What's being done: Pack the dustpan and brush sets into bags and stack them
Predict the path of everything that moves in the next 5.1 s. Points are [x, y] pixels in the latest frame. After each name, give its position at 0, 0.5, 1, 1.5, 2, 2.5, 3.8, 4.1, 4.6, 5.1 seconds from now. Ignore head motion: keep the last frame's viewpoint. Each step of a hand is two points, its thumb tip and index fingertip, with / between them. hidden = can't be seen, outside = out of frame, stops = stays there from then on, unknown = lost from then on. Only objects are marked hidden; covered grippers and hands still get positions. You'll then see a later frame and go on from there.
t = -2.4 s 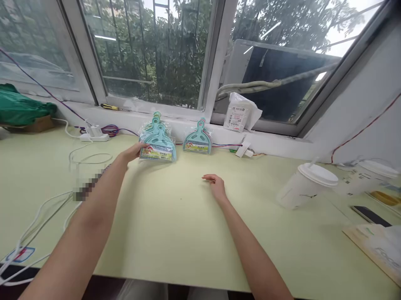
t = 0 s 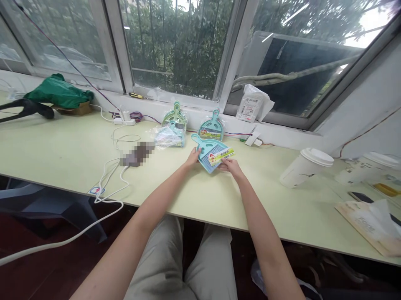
teal dustpan: [210, 154] [213, 160] [210, 158] [204, 164] [225, 169] [224, 167] [199, 148] [198, 150] [201, 153] [211, 157]
teal hand brush: [209, 153] [211, 161] [237, 155] [238, 175] [223, 167] [223, 166] [198, 149] [197, 151] [201, 154] [210, 158]
colorful paper label: [221, 156] [259, 163] [259, 163] [259, 163] [259, 163] [259, 163] [224, 162] [219, 171] [225, 161] [215, 158]
left hand: [203, 147]/[203, 149] [207, 149]/[210, 152] [199, 148]/[200, 154] [194, 151]/[191, 155] [218, 170]/[216, 170] [206, 161]/[208, 165] [194, 148]/[192, 143] [195, 149]/[190, 144] [198, 152]/[194, 149] [208, 155]/[205, 154]
right hand: [222, 158]/[222, 159] [220, 155]/[218, 155] [236, 147]/[232, 152] [234, 166]/[240, 165] [219, 163]/[218, 163] [217, 165]/[215, 164] [233, 163]/[231, 164] [222, 166]/[215, 163] [226, 160]/[227, 157] [214, 159]/[217, 151]

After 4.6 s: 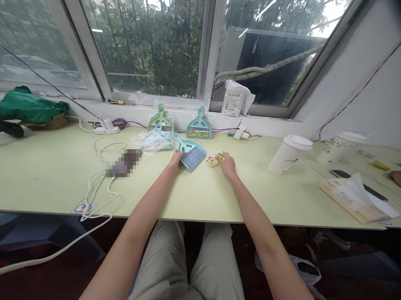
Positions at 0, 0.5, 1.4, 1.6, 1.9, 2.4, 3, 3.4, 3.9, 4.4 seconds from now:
teal dustpan: [190, 154] [200, 156] [203, 155] [203, 154] [203, 152] [208, 152] [204, 154] [205, 159] [204, 153] [208, 156]
teal hand brush: [190, 155] [200, 157] [202, 154] [202, 153] [202, 150] [206, 151] [202, 153] [203, 158] [203, 152] [206, 155]
colorful paper label: [214, 159] [204, 157] [207, 162] [207, 161] [207, 158] [211, 156] [209, 158] [211, 160] [210, 156] [213, 157]
clear plastic bag: [154, 141] [154, 141] [154, 141] [154, 141] [154, 141] [155, 143] [176, 152] [174, 151] [173, 150] [176, 149]
left hand: [187, 153]/[183, 150] [198, 155]/[194, 154] [203, 160]/[195, 153] [203, 160]/[195, 152] [204, 158]/[197, 149] [172, 154]/[176, 152] [188, 161]/[186, 156] [183, 161]/[183, 157] [177, 154]/[179, 154] [177, 149]/[177, 147]
right hand: [216, 157]/[216, 154] [203, 158]/[206, 150] [207, 159]/[211, 152] [210, 156]/[219, 147] [209, 155]/[209, 154] [214, 155]/[216, 153] [210, 157]/[212, 155] [212, 160]/[212, 158] [212, 155]/[213, 153] [215, 157]/[215, 154]

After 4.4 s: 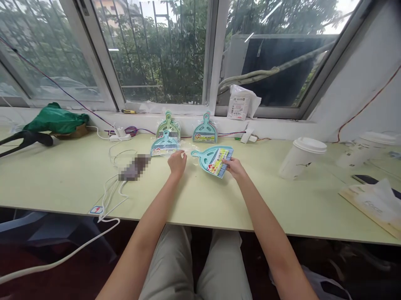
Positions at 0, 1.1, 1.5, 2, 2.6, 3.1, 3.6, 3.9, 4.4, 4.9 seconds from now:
teal dustpan: [214, 160] [210, 154] [214, 151] [217, 150] [216, 149] [210, 154] [211, 156] [214, 153] [213, 153] [214, 150]
teal hand brush: [212, 159] [209, 152] [212, 150] [215, 148] [215, 148] [208, 151] [209, 153] [212, 151] [211, 150] [212, 148]
clear plastic bag: [182, 153] [180, 148] [195, 147] [201, 147] [187, 144] [191, 152] [193, 153] [198, 150] [198, 149] [200, 146]
left hand: [183, 154]/[184, 152] [185, 146]/[175, 146] [204, 156]/[196, 147] [215, 161]/[214, 155] [195, 147]/[177, 144] [204, 155]/[209, 148] [210, 158]/[214, 156] [209, 161]/[214, 153] [207, 156]/[206, 158] [210, 159]/[213, 154]

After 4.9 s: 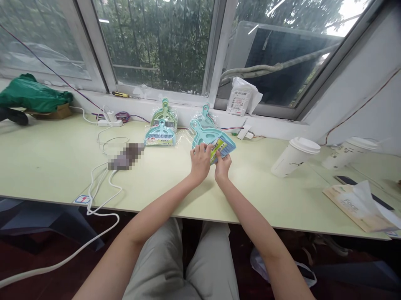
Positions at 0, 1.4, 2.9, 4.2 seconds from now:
teal dustpan: [212, 143] [196, 151] [212, 141] [217, 139]
teal hand brush: [211, 141] [193, 149] [212, 138] [217, 136]
colorful paper label: [217, 149] [204, 159] [214, 150] [219, 148]
clear plastic bag: [199, 137] [183, 149] [210, 136] [215, 139]
right hand: [218, 150]/[220, 149] [207, 150]/[206, 150] [228, 144]/[224, 144] [220, 148]/[224, 144]

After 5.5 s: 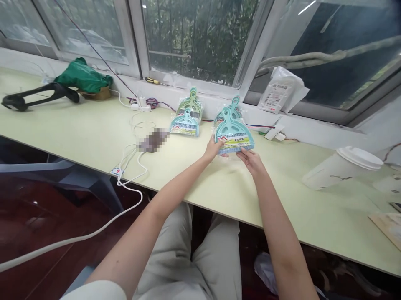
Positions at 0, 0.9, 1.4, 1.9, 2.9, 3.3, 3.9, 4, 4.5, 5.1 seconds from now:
teal dustpan: [232, 137] [224, 146] [228, 146] [235, 142] [233, 135] [226, 122] [228, 118] stops
teal hand brush: [232, 134] [224, 144] [227, 145] [234, 140] [233, 133] [226, 120] [229, 117] stops
colorful paper label: [234, 143] [225, 149] [229, 150] [234, 148] [231, 141] [224, 128] [226, 123] [226, 122] [220, 121] [220, 121]
clear plastic bag: [232, 139] [224, 149] [228, 149] [234, 144] [233, 135] [226, 122] [228, 118] stops
teal dustpan and brush set: [185, 125] [185, 125] [185, 125] [185, 125] [185, 125] [185, 125] [185, 125] [185, 125] [183, 122] [199, 133]
colorful paper label: [184, 130] [184, 130] [184, 130] [184, 130] [184, 130] [184, 130] [184, 130] [184, 130] [180, 128] [198, 138]
clear plastic bag: [185, 125] [185, 125] [185, 125] [185, 125] [185, 125] [185, 125] [185, 125] [185, 125] [183, 122] [199, 133]
left hand: [226, 142]/[221, 135] [218, 146]/[220, 147] [216, 150]/[219, 148] [225, 150]/[226, 142] [216, 140]/[215, 142] [211, 129]/[213, 128] [214, 124]/[213, 116] [214, 125]/[212, 116] [196, 127]/[200, 120] [190, 125]/[188, 125]
right hand: [241, 148]/[241, 147] [244, 151]/[240, 151] [245, 149]/[243, 149] [247, 149]/[258, 139] [244, 145]/[248, 146] [237, 134]/[239, 128] [238, 128]/[246, 118] [239, 125]/[249, 117] [227, 132]/[224, 130] [219, 144]/[217, 139]

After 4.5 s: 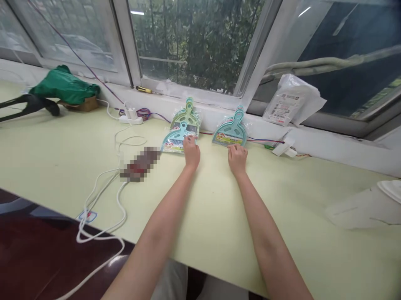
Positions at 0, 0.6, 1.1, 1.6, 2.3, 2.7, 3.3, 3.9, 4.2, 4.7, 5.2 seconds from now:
teal dustpan and brush set: [178, 140] [197, 153] [215, 158] [216, 155] [236, 160] [236, 162] [231, 161] [226, 162] stops
colorful paper label: [174, 147] [196, 157] [218, 168] [219, 164] [239, 171] [241, 170] [238, 170] [233, 170] stops
clear plastic bag: [178, 140] [197, 153] [215, 161] [216, 160] [235, 162] [225, 160] [149, 122] [153, 136] [152, 136] [149, 139] [146, 135]
left hand: [193, 146]/[198, 137] [185, 145]/[183, 143] [209, 170]/[205, 157] [210, 168]/[205, 155] [226, 176]/[228, 168] [219, 149]/[221, 155] [158, 117]/[155, 113] [158, 121]/[161, 123] [167, 131]/[168, 134] [160, 137]/[162, 140] [159, 132]/[162, 137]
right hand: [230, 151]/[226, 148] [221, 170]/[219, 162] [224, 180]/[220, 172] [223, 177]/[220, 178] [240, 172]/[244, 166] [239, 171]/[246, 167] [234, 170]/[241, 167] [229, 171]/[236, 169] stops

